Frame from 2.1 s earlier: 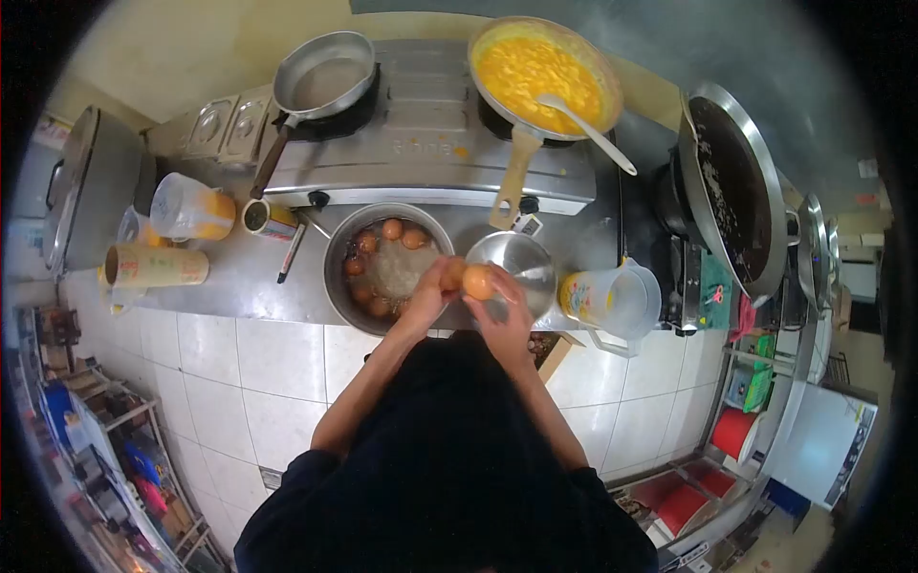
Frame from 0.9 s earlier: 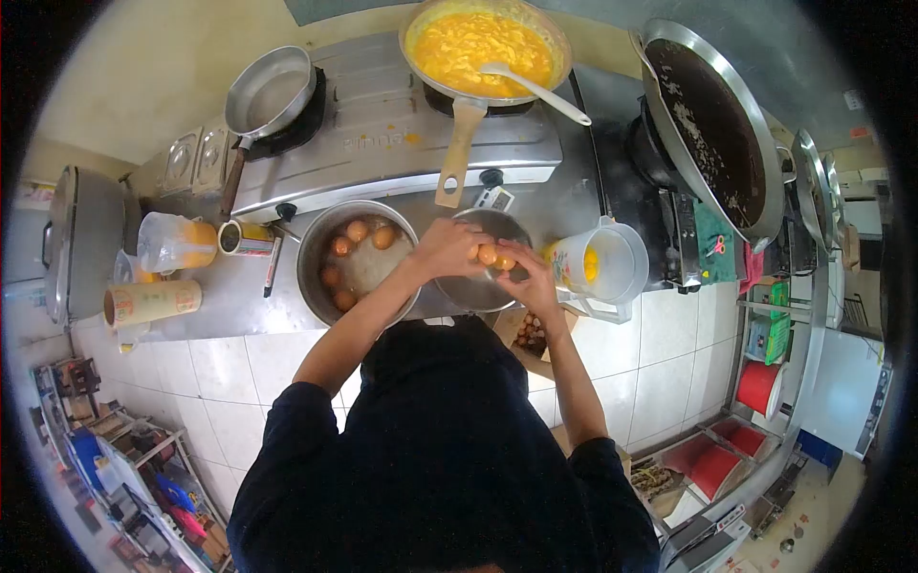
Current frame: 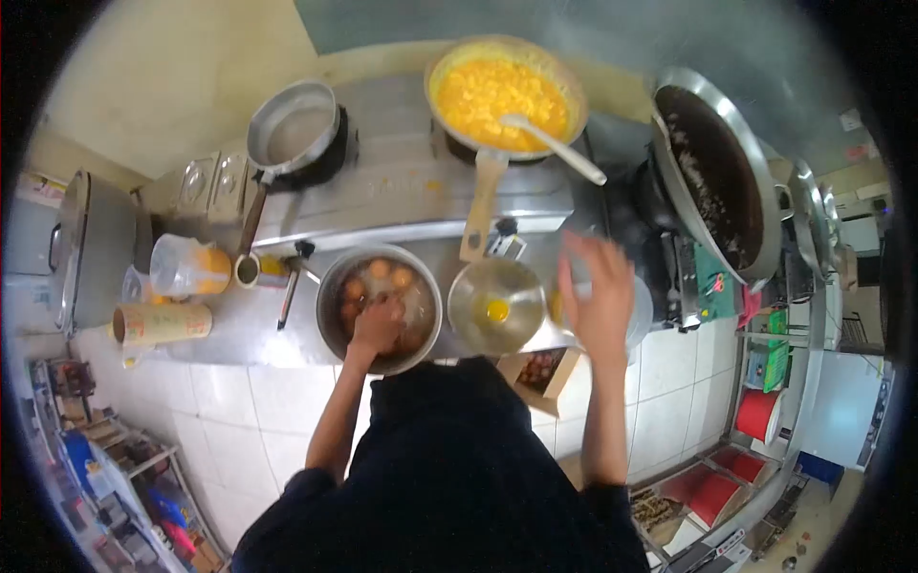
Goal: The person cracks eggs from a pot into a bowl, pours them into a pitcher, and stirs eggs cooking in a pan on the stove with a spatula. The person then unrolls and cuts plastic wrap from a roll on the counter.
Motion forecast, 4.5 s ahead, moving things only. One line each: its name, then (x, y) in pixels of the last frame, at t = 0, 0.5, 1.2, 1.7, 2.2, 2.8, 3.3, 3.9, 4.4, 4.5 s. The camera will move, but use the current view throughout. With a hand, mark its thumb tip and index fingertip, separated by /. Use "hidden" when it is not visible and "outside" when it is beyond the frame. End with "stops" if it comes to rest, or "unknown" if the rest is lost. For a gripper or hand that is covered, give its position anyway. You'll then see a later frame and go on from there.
white spatula: (552, 145) (542, 112) (520, 83) (512, 115) (534, 84) (497, 98) (510, 106) (508, 118) (544, 76) (519, 78)
brown egg: (441, 308) (377, 303) (377, 303) (377, 303) (377, 303) hidden hidden hidden hidden hidden
left hand: (402, 325)/(402, 303) (481, 195)/(501, 209) (475, 192)/(490, 214) (474, 190)/(486, 213) (457, 192)/(480, 215) (463, 192)/(474, 220) (463, 194)/(474, 220) (465, 194)/(478, 221) (470, 201)/(483, 231) (470, 201)/(483, 232)
right hand: (565, 264)/(575, 243) (591, 116)/(574, 105) (541, 84)/(547, 94) (558, 123)/(554, 115) (572, 77)/(564, 69) (507, 102)/(507, 99) (534, 127)/(532, 119) (542, 102)/(547, 107) (551, 87)/(553, 89) (536, 80)/(538, 80)

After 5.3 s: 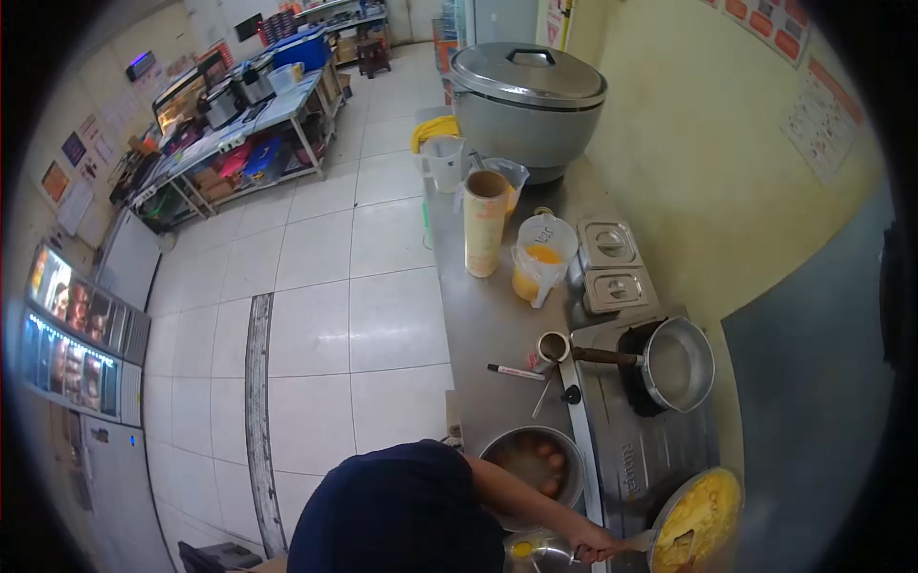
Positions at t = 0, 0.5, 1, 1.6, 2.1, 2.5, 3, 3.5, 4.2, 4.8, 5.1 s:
white spatula: (686, 552) (721, 524) (687, 567) (718, 525) (671, 548) (722, 540) (703, 536) (701, 559) (707, 520) (663, 555) (703, 528)
left hand: (632, 546)/(605, 558) (628, 542)/(605, 553) (630, 539)/(606, 553) (628, 538)/(604, 553) (630, 537)/(608, 552) (631, 538)/(606, 552) (631, 537)/(609, 553) (628, 544)/(605, 559) (626, 541)/(601, 555) (633, 525)/(611, 539) (630, 529)/(608, 543)
right hand: outside/(689, 564) (719, 543)/(722, 538) outside (707, 546)/(718, 537) outside/(673, 565) (712, 560)/(714, 559) (694, 557)/(693, 559) outside (697, 542)/(705, 535) outside/(669, 563) (692, 548)/(706, 535)

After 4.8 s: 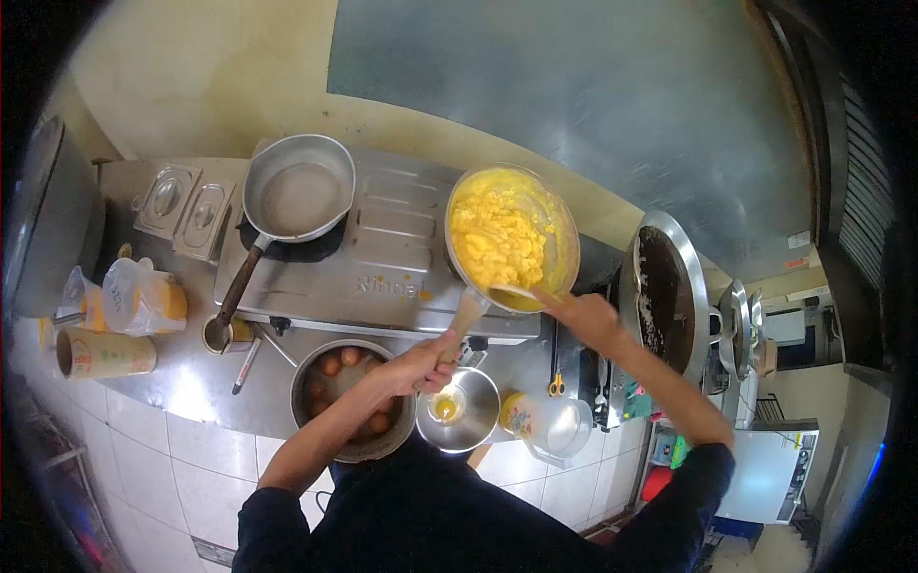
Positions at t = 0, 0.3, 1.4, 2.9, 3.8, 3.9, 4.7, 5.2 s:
white spatula: (522, 292) (522, 227) (510, 228) (503, 224) (502, 229) (528, 223) (525, 269) (534, 290)
left hand: (453, 329)/(457, 360) (456, 334)/(462, 363) (452, 336)/(461, 364) (457, 338)/(464, 365) (456, 333)/(457, 363) (455, 332)/(457, 362) (461, 340)/(466, 360) (388, 429)/(396, 402)
right hand: (565, 312)/(537, 290) (539, 249)/(535, 227) (529, 249)/(528, 235) (531, 245)/(527, 239) (518, 250)/(516, 242) (547, 237)/(542, 243) (538, 301)/(538, 279) (389, 425)/(386, 415)

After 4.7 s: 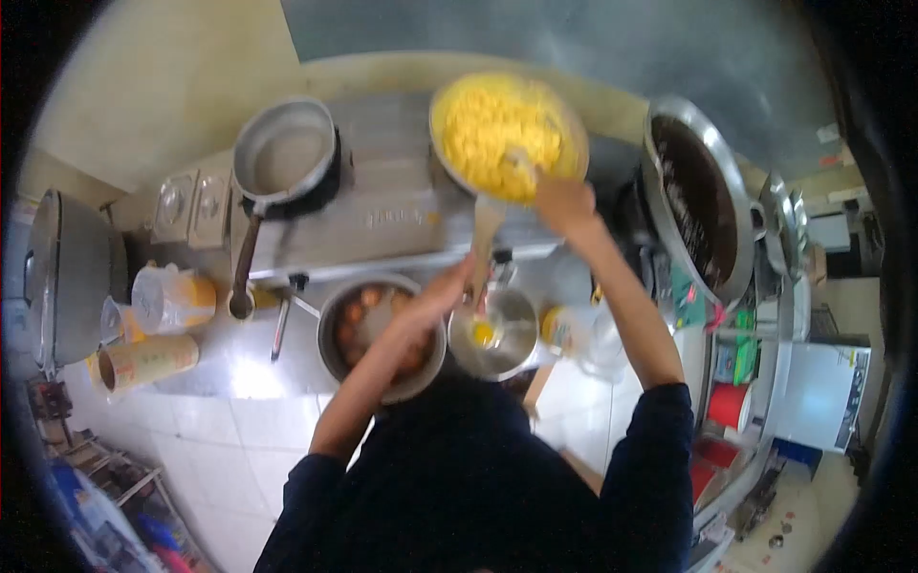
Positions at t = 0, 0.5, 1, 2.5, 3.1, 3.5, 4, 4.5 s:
white spatula: (529, 169) (544, 190) stops
brown egg: hidden hidden hidden (519, 342) (524, 339) (521, 334) (525, 336) (560, 397)
brown egg: hidden hidden hidden (491, 334) (503, 330) (502, 320) (502, 321) (560, 377)
left hand: (467, 250)/(481, 273) (422, 363)/(425, 333) (403, 379)/(396, 365) (496, 337)/(500, 315) (503, 346)/(511, 316) (500, 337)/(512, 308) (500, 330)/(508, 309) (548, 387)/(559, 354)
right hand: (548, 198)/(544, 175) (417, 357)/(412, 347) (415, 353)/(406, 341) (516, 344)/(529, 320) (508, 342)/(513, 321) (506, 332)/(512, 314) (512, 332)/(517, 319) (543, 381)/(569, 368)

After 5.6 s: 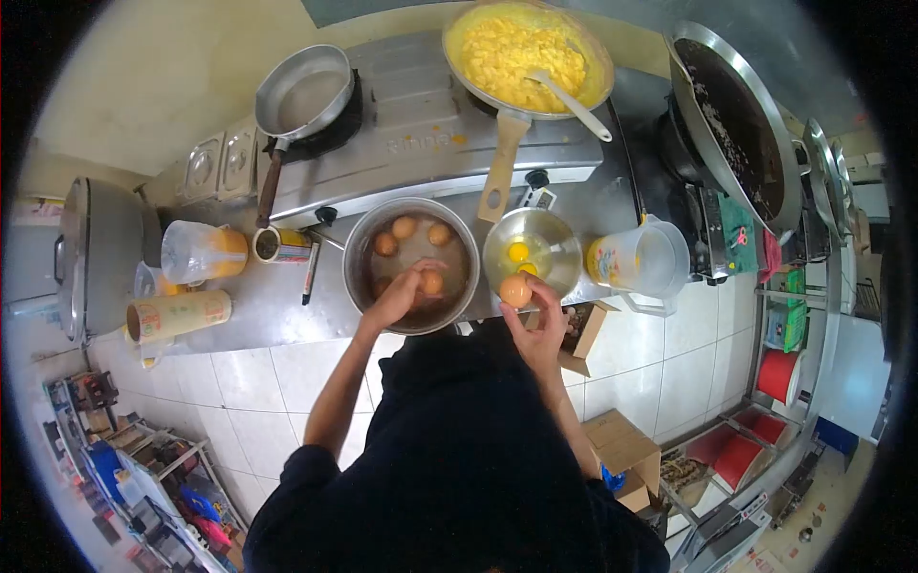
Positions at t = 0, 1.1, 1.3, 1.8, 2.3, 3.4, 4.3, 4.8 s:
brown egg: (515, 291) (563, 265) (562, 261) (565, 259) (570, 260) (522, 292) (563, 268) (599, 334)
brown egg: (430, 282) (539, 251) (541, 248) (544, 245) (542, 246) hidden hidden hidden
brown egg: hidden hidden hidden hidden hidden (466, 268) (534, 252) (600, 312)
left hand: (434, 286)/(440, 270) (537, 271)/(543, 238) (539, 264)/(546, 230) (541, 261)/(550, 229) (533, 256)/(551, 235) (464, 262)/(478, 254) (529, 266)/(540, 236) (514, 300)/(522, 265)
right hand: (506, 306)/(531, 280) (544, 266)/(550, 241) (544, 261)/(552, 237) (546, 259)/(555, 235) (555, 260)/(559, 238) (508, 305)/(534, 281) (546, 267)/(548, 240) (584, 314)/(617, 303)

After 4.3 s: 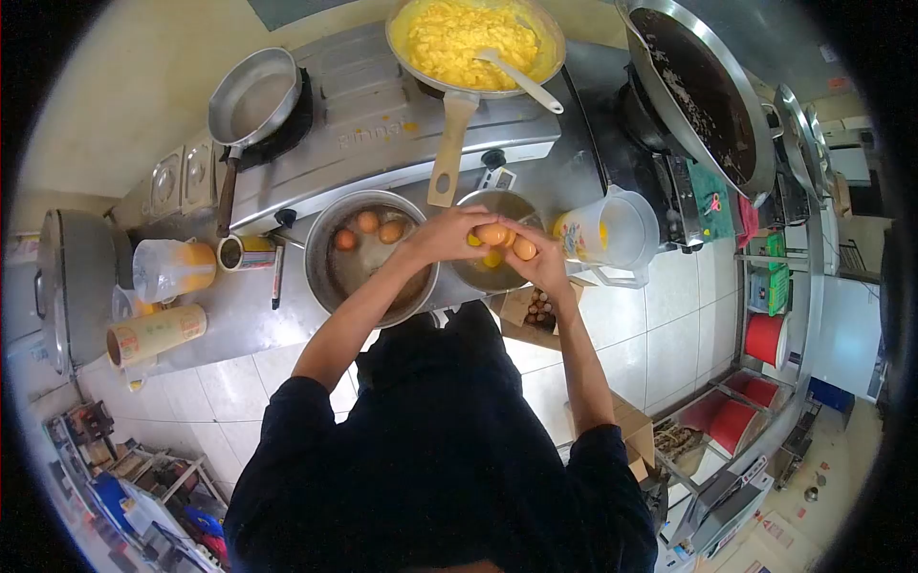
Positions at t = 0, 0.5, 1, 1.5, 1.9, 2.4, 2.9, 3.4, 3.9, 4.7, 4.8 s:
brown egg: (524, 246) (570, 311) (534, 289) (487, 242) (533, 239) (526, 251) (520, 263) (513, 277) (459, 246) (530, 253) (534, 256)
brown egg: (492, 233) (568, 289) hidden hidden hidden hidden hidden hidden hidden hidden hidden
brown egg: (379, 280) (379, 280) (398, 256) (457, 233) (502, 228) hidden hidden hidden hidden hidden hidden
brown egg: (390, 231) (390, 231) (390, 231) (390, 231) (390, 231) (390, 231) (390, 231) (408, 233) (446, 229) (504, 237) (520, 241)
left hand: (489, 248)/(498, 217) (473, 285)/(479, 248) (389, 254)/(404, 244) (465, 232)/(473, 217) (498, 234)/(513, 215) (559, 260)/(574, 223) (456, 268)/(459, 260) (409, 251)/(411, 219) (444, 234)/(453, 214) (489, 239)/(518, 216) (492, 234)/(516, 206)
right hand: (507, 248)/(506, 219) (552, 292)/(586, 278) (521, 298)/(543, 276) (473, 257)/(500, 231) (511, 243)/(514, 218) (559, 279)/(563, 253) (587, 338)/(595, 336) (501, 287)/(527, 266) (450, 263)/(468, 236) (514, 251)/(519, 231) (518, 254)/(522, 233)

